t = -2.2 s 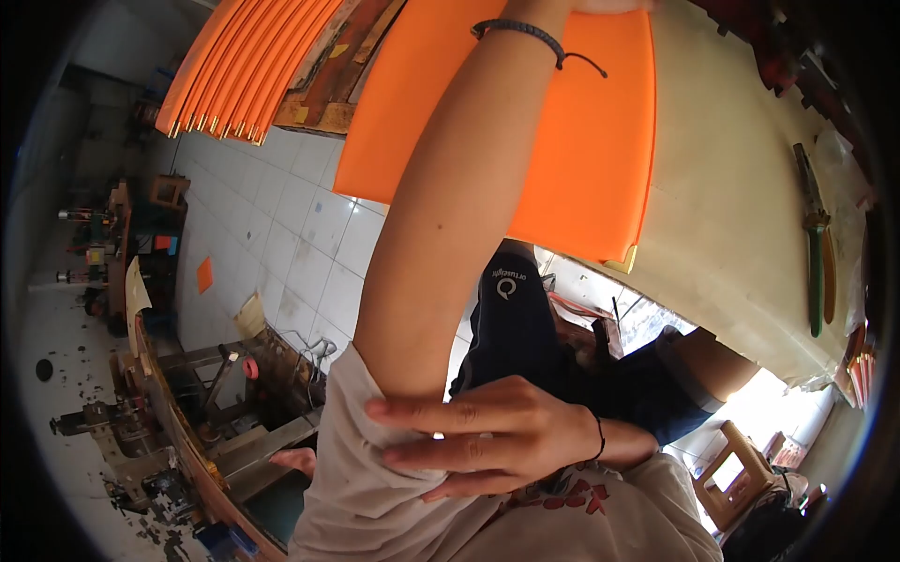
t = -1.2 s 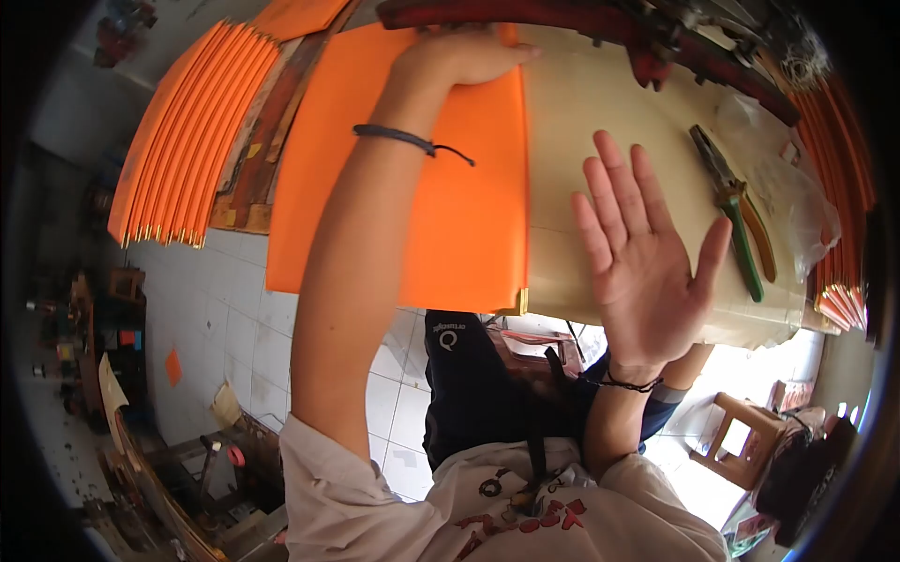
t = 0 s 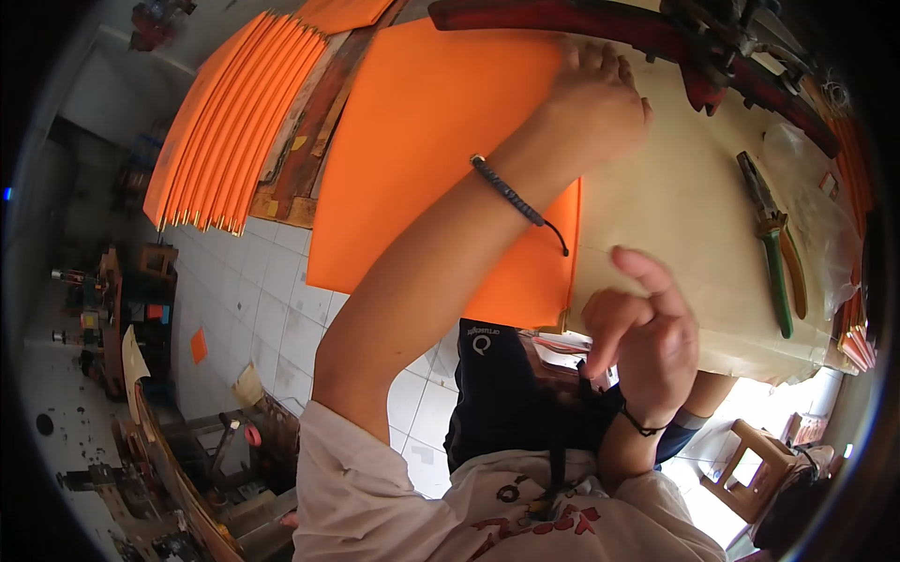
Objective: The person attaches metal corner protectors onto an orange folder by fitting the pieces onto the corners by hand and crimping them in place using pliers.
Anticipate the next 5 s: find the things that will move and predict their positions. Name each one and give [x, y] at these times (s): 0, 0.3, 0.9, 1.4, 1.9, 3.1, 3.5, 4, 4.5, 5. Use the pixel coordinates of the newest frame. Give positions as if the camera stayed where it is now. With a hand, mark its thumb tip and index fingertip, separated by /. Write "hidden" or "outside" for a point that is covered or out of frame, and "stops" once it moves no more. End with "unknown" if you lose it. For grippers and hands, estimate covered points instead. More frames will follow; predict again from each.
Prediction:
right hand: [664, 330]/[606, 235] [519, 403]/[533, 281] [454, 389]/[476, 281] [462, 390]/[475, 290] [462, 383]/[476, 294] [381, 451]/[393, 324] [406, 372]/[483, 228] [377, 464]/[375, 346] [588, 352]/[593, 264] [567, 287]/[570, 270]

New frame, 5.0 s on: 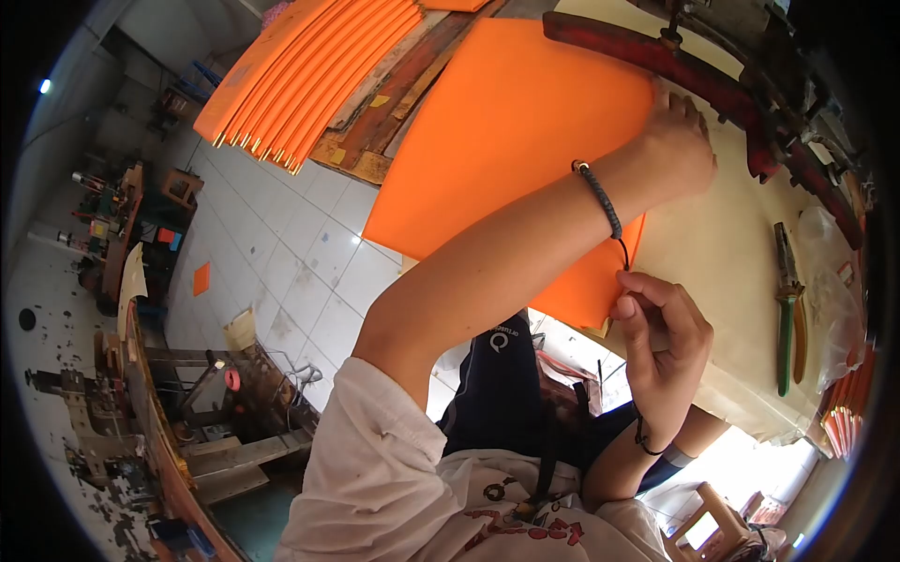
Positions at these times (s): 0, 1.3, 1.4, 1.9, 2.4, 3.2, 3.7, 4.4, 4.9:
left hand: [707, 158]/[690, 118] [707, 157]/[691, 114] [708, 156]/[692, 115] [702, 159]/[692, 117] [690, 170]/[682, 128] [703, 175]/[695, 135] [709, 157]/[698, 118] [734, 200]/[705, 182] [744, 186]/[700, 171]
right hand: [622, 295]/[626, 282] [331, 450]/[338, 366] [346, 433]/[350, 353] [484, 293]/[506, 197] [552, 264]/[553, 169] [516, 322]/[507, 224] [552, 292]/[523, 204] [596, 242]/[579, 190] [593, 239]/[576, 192]

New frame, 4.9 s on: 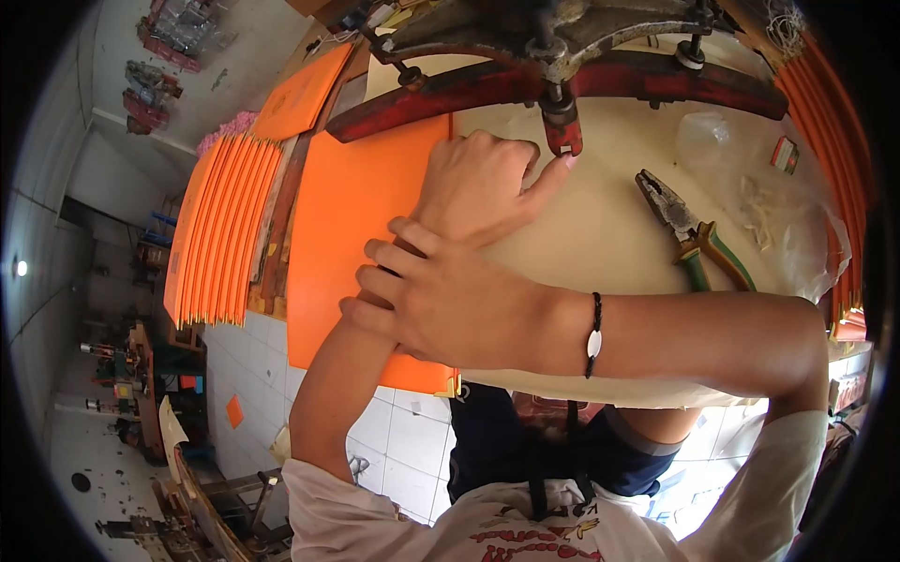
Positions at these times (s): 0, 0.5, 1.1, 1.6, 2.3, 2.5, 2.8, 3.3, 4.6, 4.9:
left hand: [565, 166]/[510, 185] [565, 190]/[523, 205] [534, 208]/[519, 223] [533, 227]/[532, 222] [576, 204]/[560, 223] [575, 193]/[551, 218] [545, 164]/[532, 209] [547, 175]/[542, 185] [539, 197]/[520, 222] [543, 189]/[528, 213]
right hand: [405, 322]/[364, 298] [405, 322]/[369, 301] [410, 321]/[364, 303] [410, 323]/[366, 302] [406, 323]/[367, 302] [405, 323]/[367, 302] [404, 324]/[368, 303] [377, 315]/[348, 292] [507, 184]/[512, 170] [520, 179]/[528, 167]

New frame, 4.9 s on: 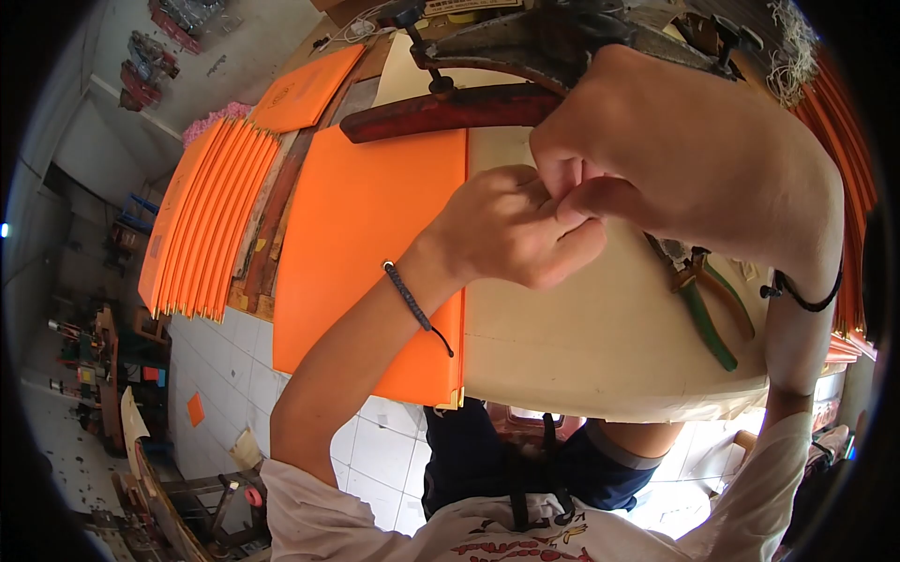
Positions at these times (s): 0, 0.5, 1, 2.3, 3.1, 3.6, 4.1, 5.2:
left hand: [568, 212]/[554, 232] [571, 211]/[562, 227] [580, 218]/[569, 234] [561, 184]/[553, 193] [513, 148]/[524, 177] [538, 130]/[566, 87] [511, 122]/[519, 25] [500, 139]/[508, 36]
right hand: [570, 200]/[577, 191] [573, 226]/[590, 200] [587, 225]/[590, 203] [641, 182]/[632, 160] [604, 374]/[562, 270] [630, 409]/[617, 345] [586, 286]/[528, 124] [569, 323]/[514, 191]

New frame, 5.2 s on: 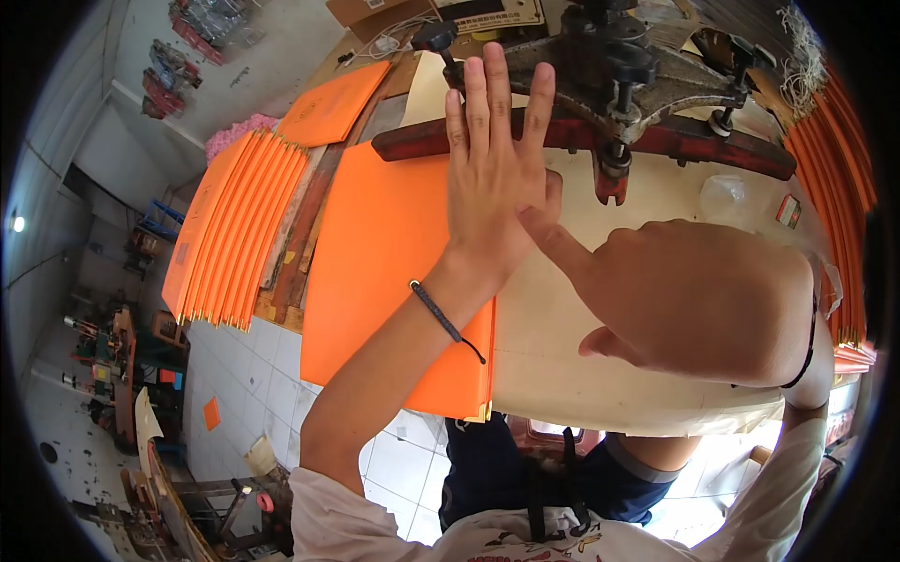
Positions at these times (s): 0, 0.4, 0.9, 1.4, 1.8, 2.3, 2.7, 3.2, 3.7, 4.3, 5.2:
left hand: [530, 161]/[538, 62] [520, 159]/[519, 63] [504, 177]/[514, 97] [472, 118]/[478, 46] [485, 103]/[521, 54] [519, 101]/[536, 88] [567, 124]/[563, 78] [546, 112]/[547, 58] [491, 90]/[516, 147] [495, 89]/[526, 167] [443, 125]/[372, 53]
right hand: [596, 340]/[547, 214] [598, 345]/[552, 220] [598, 341]/[560, 222] [597, 364]/[529, 254] [602, 371]/[565, 279] [604, 380]/[573, 297] [609, 377]/[581, 302] [598, 366]/[572, 290] [599, 368]/[577, 286] [609, 375]/[592, 290] [591, 363]/[573, 259]

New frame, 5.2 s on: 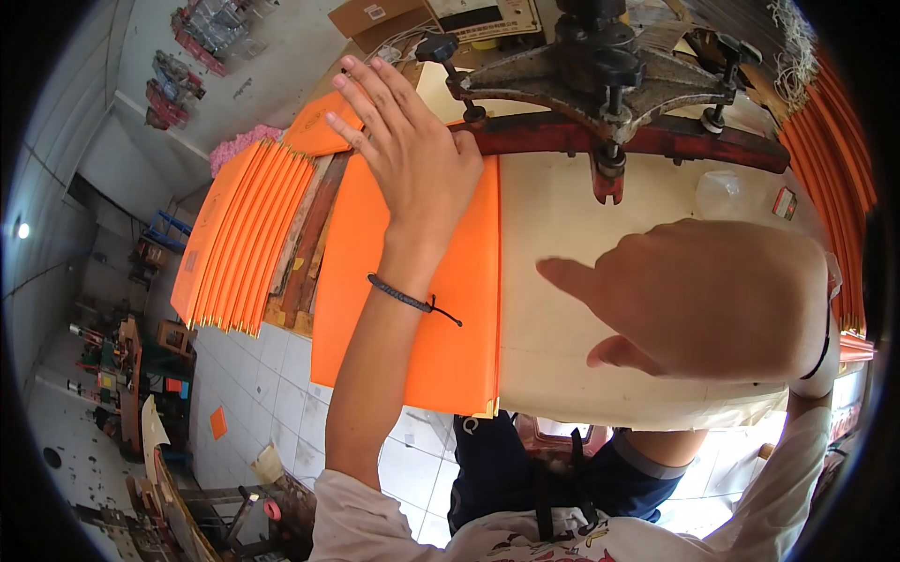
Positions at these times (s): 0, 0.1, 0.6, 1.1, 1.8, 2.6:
left hand: [447, 132]/[378, 65] [452, 133]/[384, 65] [482, 153]/[426, 83] [405, 81]/[446, 103] [672, 427]/[735, 374] [660, 407]/[621, 402]
right hand: [592, 352]/[572, 254] [584, 337]/[554, 233] [563, 303]/[519, 194] [580, 329]/[564, 286] [541, 339]/[530, 299] [522, 320]/[540, 303]

